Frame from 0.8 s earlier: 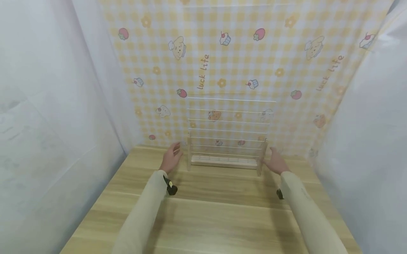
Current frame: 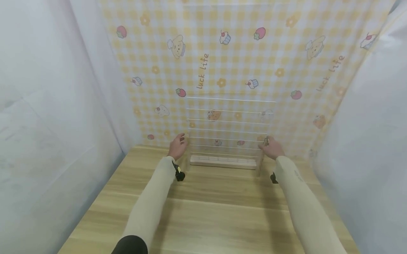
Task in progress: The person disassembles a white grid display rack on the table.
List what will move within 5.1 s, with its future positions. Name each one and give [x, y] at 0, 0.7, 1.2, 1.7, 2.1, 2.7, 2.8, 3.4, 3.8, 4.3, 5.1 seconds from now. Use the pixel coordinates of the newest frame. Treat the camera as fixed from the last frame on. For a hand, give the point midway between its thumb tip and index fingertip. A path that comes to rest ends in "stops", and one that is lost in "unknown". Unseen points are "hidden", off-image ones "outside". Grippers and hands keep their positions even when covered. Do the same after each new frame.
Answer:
white wire grid panel: [228, 131] [228, 131] [227, 132] [222, 134] [219, 135] [215, 137] [215, 137] [213, 138] [211, 139] stops
wooden rack stand: [223, 163] [223, 162] [222, 163] [219, 165] [217, 167] [214, 169] [214, 169] [213, 171] stops
left hand: [183, 137] [187, 134] [185, 136] [180, 142] [177, 147] [174, 153] [173, 155] [172, 158] [170, 161] stops
right hand: [263, 141] [263, 141] [260, 141] [256, 141] [253, 142] [248, 140] [248, 140] [244, 139] [242, 139] [240, 140] [226, 139]

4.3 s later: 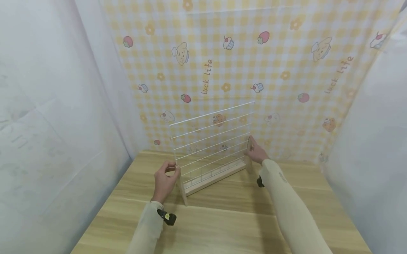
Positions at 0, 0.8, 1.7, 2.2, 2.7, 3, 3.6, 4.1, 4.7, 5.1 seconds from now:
right hand: [246, 144] [231, 144] [223, 146] [220, 147] [220, 147] [219, 147] [219, 146] [219, 146] [220, 141] [220, 139]

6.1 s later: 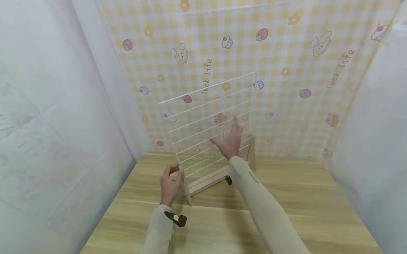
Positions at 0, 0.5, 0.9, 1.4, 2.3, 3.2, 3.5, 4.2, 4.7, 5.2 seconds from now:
white wire grid panel: [213, 124] [212, 118] [217, 109] [228, 112] [243, 142] [255, 165] [258, 170] [264, 182] [264, 188] [266, 190]
wooden rack stand: [219, 177] [218, 176] [218, 177] [218, 177] [219, 176] [218, 177] [217, 178] [215, 180] [214, 180] [211, 180]
left hand: [178, 169] [179, 168] [179, 168] [179, 168] [180, 166] [180, 171] [180, 174] [181, 180] [181, 184] [183, 188]
right hand: [220, 126] [221, 121] [225, 110] [236, 112] [253, 138] [263, 158] [267, 163] [267, 173] [266, 179] [266, 182]

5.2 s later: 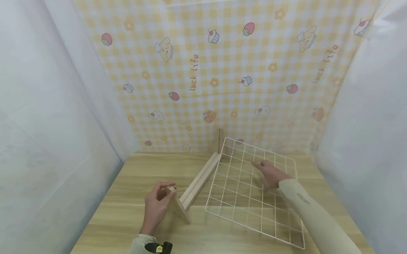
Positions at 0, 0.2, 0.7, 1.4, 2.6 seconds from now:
left hand: [172, 189] [173, 191] [175, 194] [176, 197] [187, 200]

